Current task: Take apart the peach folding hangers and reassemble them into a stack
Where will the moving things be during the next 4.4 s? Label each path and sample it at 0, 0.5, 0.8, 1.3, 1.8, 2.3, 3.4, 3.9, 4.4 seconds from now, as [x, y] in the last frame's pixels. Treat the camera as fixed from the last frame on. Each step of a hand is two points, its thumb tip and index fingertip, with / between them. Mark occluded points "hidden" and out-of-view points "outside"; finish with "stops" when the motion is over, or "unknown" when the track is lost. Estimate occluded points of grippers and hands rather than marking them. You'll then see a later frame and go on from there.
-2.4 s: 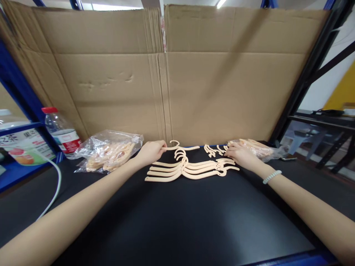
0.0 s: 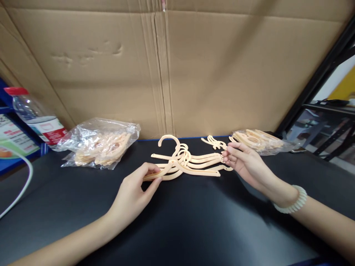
peach folding hanger: [174, 160] [174, 160] [173, 160] [174, 162] [175, 164] [176, 164] [173, 163] [173, 164] [174, 168]
peach hanger end piece: [226, 150] [227, 144] [232, 145] [231, 146] [227, 155] [225, 156] [229, 148] [228, 153] [226, 155]
right hand: [227, 147]/[229, 146] [220, 154]/[221, 153] [220, 157]/[223, 154] [218, 162]/[221, 160] [218, 164]/[216, 168] [217, 166]/[220, 169] [219, 161]/[223, 160] [217, 160]/[219, 165] [216, 162]/[215, 167]

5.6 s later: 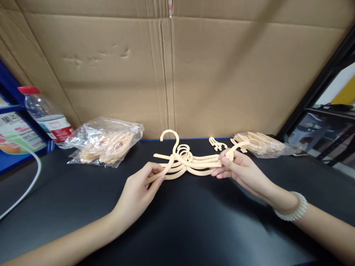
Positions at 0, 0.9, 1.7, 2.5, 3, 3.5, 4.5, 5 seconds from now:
peach folding hanger: [174, 155] [189, 175] [187, 169] [187, 162] [187, 164] [186, 164] [186, 161] [187, 156]
peach folding hanger: [186, 168] [186, 168] [188, 165] [187, 158] [187, 160] [186, 160] [186, 157] [187, 153]
peach hanger end piece: [232, 151] [239, 172] hidden [236, 160] [231, 162] [231, 162] [242, 164] [237, 156]
stack of peach hangers: [186, 158] [186, 158] [187, 158] [187, 153] [187, 153] [186, 153] [186, 151] [187, 148]
left hand: [163, 176]/[163, 174] [167, 186]/[170, 187] [179, 199]/[179, 170] [181, 187]/[179, 161] [176, 188]/[184, 167] [176, 190]/[182, 168] [181, 189]/[179, 163] [182, 182]/[182, 158]
right hand: [219, 158]/[220, 159] [237, 171]/[239, 170] [207, 182]/[205, 157] [206, 173]/[205, 151] [228, 139]/[231, 137] [211, 145]/[213, 143] [207, 172]/[210, 151] [204, 165]/[206, 147]

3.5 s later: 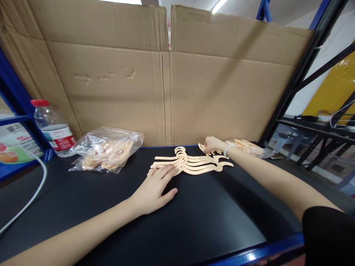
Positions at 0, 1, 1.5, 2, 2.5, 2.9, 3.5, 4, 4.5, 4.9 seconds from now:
left hand: [175, 189]/[180, 171] [179, 189]/[177, 167] [180, 182]/[179, 163] [177, 210]/[192, 203] [176, 207]/[190, 200] [175, 208]/[190, 200] [176, 207]/[191, 199] [176, 208]/[190, 201] [176, 207]/[191, 201] [181, 204]/[189, 204]
right hand: [204, 152]/[206, 149] [201, 174]/[203, 157] [199, 169]/[200, 153] [197, 188]/[190, 186] [200, 186]/[191, 183] [201, 186]/[191, 184] [201, 187]/[191, 185] [201, 187]/[191, 186] [201, 188]/[191, 186] [212, 143]/[206, 140]

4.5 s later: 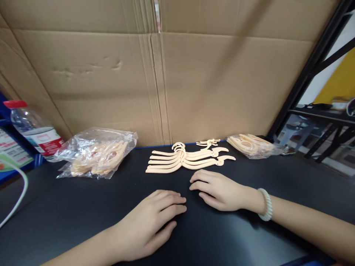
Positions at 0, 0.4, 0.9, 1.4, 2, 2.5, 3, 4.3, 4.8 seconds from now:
peach folding hanger: [181, 163] [181, 163] [181, 163] [181, 163] [181, 163] [182, 164] [190, 165] [206, 166] [205, 168]
peach hanger end piece: [224, 159] [224, 159] [224, 159] [224, 159] [224, 159] [226, 159] [239, 169] [241, 168] [241, 168]
peach hanger end piece: hidden [211, 142] [209, 143] [207, 133] [168, 187] [158, 176] [146, 176] [147, 170] [146, 171]
left hand: [172, 221]/[190, 212] [179, 217]/[188, 217] [179, 214]/[186, 215] [177, 205]/[183, 196] [182, 196]/[181, 201] [172, 179]/[166, 185] [164, 181]/[161, 184] [155, 181]/[153, 182] [157, 183]/[154, 184]
right hand: [202, 195]/[190, 193] [214, 140]/[208, 137] [207, 143]/[208, 142] [209, 138]/[207, 142] [178, 198]/[182, 193] [196, 169]/[196, 170] [203, 172]/[205, 174] [210, 171]/[207, 169] [209, 172]/[206, 171]

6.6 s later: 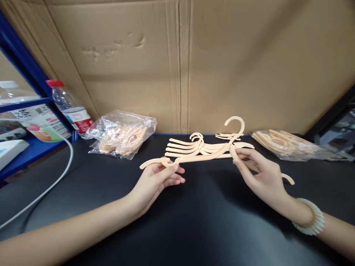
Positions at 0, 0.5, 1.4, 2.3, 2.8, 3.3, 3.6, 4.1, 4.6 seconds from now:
peach folding hanger: [231, 144] [219, 154] [207, 164] [205, 157] stops
peach hanger end piece: [284, 177] [280, 177] [265, 169] [261, 165] stops
peach hanger end piece: [161, 162] [162, 170] [150, 179] [152, 170] stops
left hand: [181, 164]/[177, 171] [195, 236]/[216, 206] [193, 235]/[208, 195] [193, 218]/[210, 204] [197, 229]/[215, 216] stops
right hand: [236, 159]/[234, 153] [229, 165]/[223, 159] [222, 174]/[214, 163] [221, 177]/[214, 169] [219, 195]/[210, 193] stops

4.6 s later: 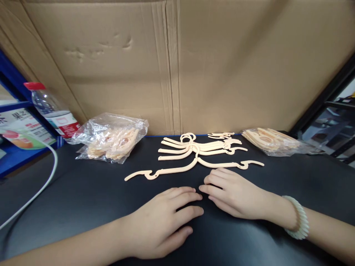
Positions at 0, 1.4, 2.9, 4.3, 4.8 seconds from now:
peach folding hanger: [192, 150] [192, 150] [192, 150] [195, 126] [211, 134]
peach hanger end piece: hidden [223, 135] [179, 168] [177, 179] [171, 176]
left hand: [188, 230]/[207, 217] [187, 233]/[207, 220] [186, 191]/[189, 178] [190, 195]/[187, 197] [184, 186]/[188, 189]
right hand: [211, 196]/[201, 194] [230, 127]/[227, 128] [195, 172]/[191, 177] [206, 133]/[207, 135] [220, 146]/[214, 140]

